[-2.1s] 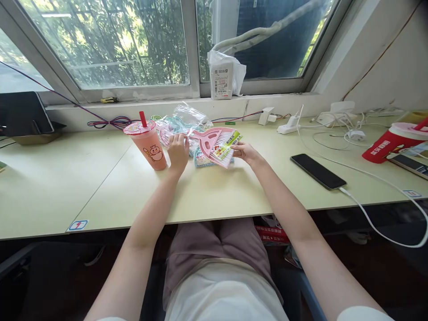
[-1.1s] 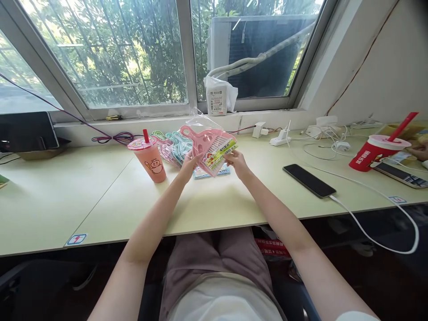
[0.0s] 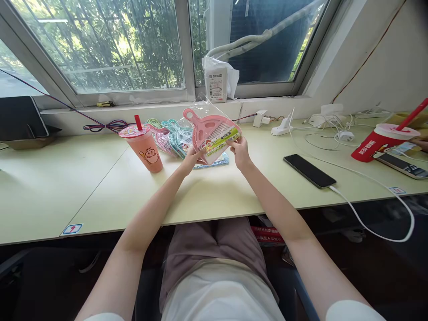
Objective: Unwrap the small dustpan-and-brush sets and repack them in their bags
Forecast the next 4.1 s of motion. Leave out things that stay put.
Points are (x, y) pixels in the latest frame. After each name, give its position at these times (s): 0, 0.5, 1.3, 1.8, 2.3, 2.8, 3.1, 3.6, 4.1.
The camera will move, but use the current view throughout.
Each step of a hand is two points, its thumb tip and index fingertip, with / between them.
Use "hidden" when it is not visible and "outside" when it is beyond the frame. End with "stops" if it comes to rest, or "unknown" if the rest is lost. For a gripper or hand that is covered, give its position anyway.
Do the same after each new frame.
left hand: (209, 149)/(206, 148) (210, 149)/(207, 148) (209, 150)/(209, 148) (212, 151)/(211, 151) (210, 146)/(211, 141) (215, 153)/(209, 142) (215, 155)/(208, 141) (212, 152)/(205, 138) (220, 155)/(219, 145)
right hand: (225, 141)/(230, 135) (226, 141)/(232, 132) (219, 148)/(224, 139) (220, 145)/(228, 138) (219, 145)/(227, 139) (221, 146)/(227, 139) (228, 136)/(227, 138) (221, 140)/(223, 137) (224, 141)/(228, 135)

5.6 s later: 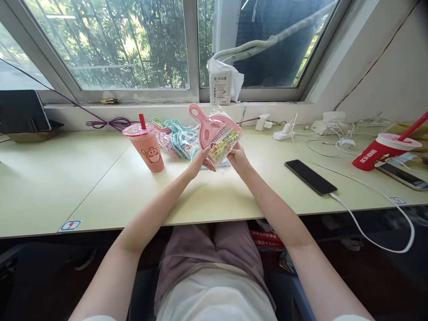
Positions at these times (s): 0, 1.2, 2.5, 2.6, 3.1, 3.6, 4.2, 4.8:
pink dustpan and brush set: (217, 135) (211, 136) (218, 138) (218, 139) (202, 137) (206, 140) (211, 140) (213, 142)
clear plastic bag of the pink set: (219, 136) (212, 138) (218, 143) (218, 144) (205, 140) (209, 141) (212, 142) (214, 145)
left hand: (210, 145)/(217, 147) (196, 136)/(208, 137) (216, 155)/(209, 139) (215, 155)/(208, 139) (196, 150)/(192, 140) (197, 150)/(200, 146) (206, 156)/(207, 151) (208, 154)/(208, 145)
right hand: (225, 145)/(229, 138) (218, 148)/(223, 141) (224, 148)/(227, 144) (224, 148)/(226, 144) (234, 153)/(225, 147) (228, 144)/(227, 145) stops

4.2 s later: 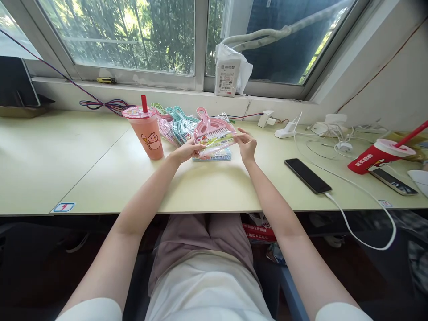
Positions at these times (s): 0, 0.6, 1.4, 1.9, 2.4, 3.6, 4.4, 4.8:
pink dustpan and brush set: (213, 132) (216, 135) (215, 123) (212, 122) (217, 123) (212, 125) (215, 129) (217, 127)
clear plastic bag of the pink set: (215, 135) (216, 137) (215, 127) (211, 126) (217, 126) (212, 128) (215, 133) (216, 131)
left hand: (207, 148)/(208, 143) (210, 146)/(210, 137) (203, 133)/(201, 137) (198, 130)/(186, 115) (201, 134)/(190, 119) (209, 143)/(192, 124) (201, 142)/(198, 126) (201, 141)/(198, 125)
right hand: (233, 134)/(233, 136) (231, 137)/(231, 137) (230, 134)/(231, 133) (227, 133)/(226, 135) (222, 138)/(225, 139) (215, 141)/(229, 141) (224, 138)/(225, 138) (228, 137)/(228, 138)

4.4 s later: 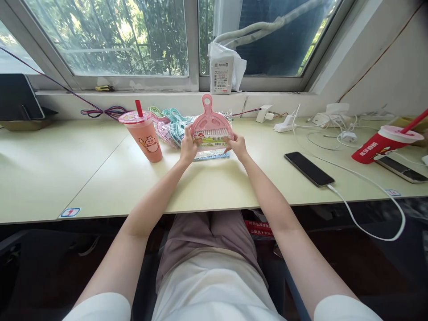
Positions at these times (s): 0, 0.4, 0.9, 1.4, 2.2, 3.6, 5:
pink dustpan and brush set: (211, 128) (212, 124) (218, 120) (213, 125) (210, 124) (202, 120) hidden
clear plastic bag of the pink set: (211, 131) (212, 128) (218, 124) (213, 129) (210, 128) (203, 124) hidden
left hand: (198, 141)/(194, 126) (198, 140)/(194, 125) (205, 138)/(193, 128) (199, 139)/(194, 134) (204, 135)/(196, 139) (191, 134)/(190, 136) (211, 147)/(213, 146)
right hand: (221, 136)/(223, 135) (224, 134)/(226, 135) (229, 131)/(230, 136) (227, 130)/(227, 136) (223, 133)/(227, 134) (217, 134)/(215, 135) unknown

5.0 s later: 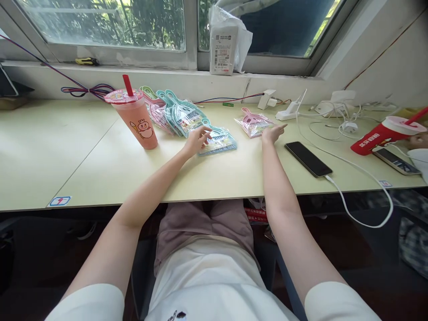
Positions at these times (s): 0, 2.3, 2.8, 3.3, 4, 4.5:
teal dustpan: (216, 140) (223, 118) (220, 135) (242, 116) (233, 118) (205, 120)
small teal brush: (217, 140) (223, 120) (222, 135) (242, 116) (234, 119) (207, 122)
clear plastic bag of the teal set: (217, 142) (214, 116) (206, 137) (207, 127) (174, 107) (174, 107)
yellow-green label card: (221, 144) (236, 125) (235, 135) (251, 122) (242, 124) (231, 138)
left hand: (209, 135)/(211, 134) (190, 115)/(194, 118) (192, 116)/(195, 123) (190, 115)/(191, 129) (196, 114)/(204, 135) (193, 117)/(190, 115)

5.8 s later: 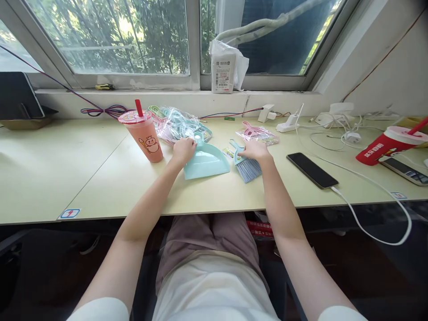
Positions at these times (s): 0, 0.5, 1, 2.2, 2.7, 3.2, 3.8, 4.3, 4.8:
teal dustpan: (205, 160) (207, 166) (194, 137) (217, 157) (207, 133) (199, 130) (198, 134) (209, 135) (210, 137)
small teal brush: (244, 162) (240, 163) (229, 139) (218, 155) (205, 134) (199, 132) (199, 136) (210, 137) (211, 137)
yellow-green label card: (229, 153) (229, 153) (229, 153) (229, 153) (229, 153) (221, 162) (215, 171) (199, 160) (211, 151)
left hand: (195, 143)/(194, 147) (199, 155)/(196, 155) (180, 129)/(182, 126) (215, 142)/(215, 139) (195, 132)/(196, 133) (192, 129)/(189, 129) (191, 132)/(190, 136) (201, 135)/(199, 137) (208, 139)/(201, 138)
right hand: (238, 153)/(244, 155) (233, 157)/(236, 155) (231, 133)/(234, 132) (217, 137)/(219, 138) (233, 146)/(233, 143) (229, 160)/(226, 150) (222, 166)/(222, 159) (223, 141)/(223, 142) (219, 142)/(223, 141)

